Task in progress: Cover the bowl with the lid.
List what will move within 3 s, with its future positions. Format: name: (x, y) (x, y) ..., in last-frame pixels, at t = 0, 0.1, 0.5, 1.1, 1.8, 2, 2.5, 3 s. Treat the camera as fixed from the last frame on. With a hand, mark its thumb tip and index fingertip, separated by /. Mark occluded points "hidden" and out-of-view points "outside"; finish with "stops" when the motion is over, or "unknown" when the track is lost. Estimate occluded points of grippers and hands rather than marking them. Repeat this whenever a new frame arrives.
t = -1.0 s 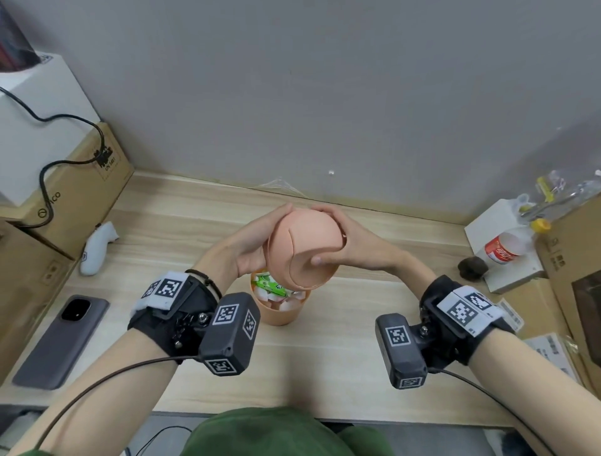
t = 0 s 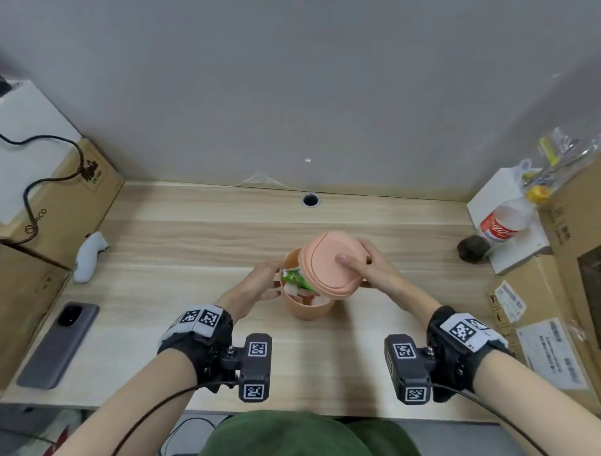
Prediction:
pink round lid: (333, 264) (328, 263) (315, 267) (318, 269) (311, 262) (307, 248) (312, 201) (309, 191)
peach cup-shaped bowl: (307, 291) (315, 294) (317, 296) (318, 295) (311, 287) (306, 273) (308, 222) (306, 211)
left hand: (286, 259)/(298, 262) (293, 256)/(300, 258) (295, 269)/(294, 254) (297, 273)/(296, 252) (310, 302)/(319, 241) (304, 287)/(311, 227) (308, 234)/(306, 181) (308, 223)/(301, 169)
right hand: (338, 255)/(344, 242) (331, 255)/(341, 238) (312, 263)/(326, 240) (318, 266)/(329, 239) (303, 258)/(319, 234) (303, 243)/(311, 218) (308, 196)/(317, 182) (307, 186)/(319, 174)

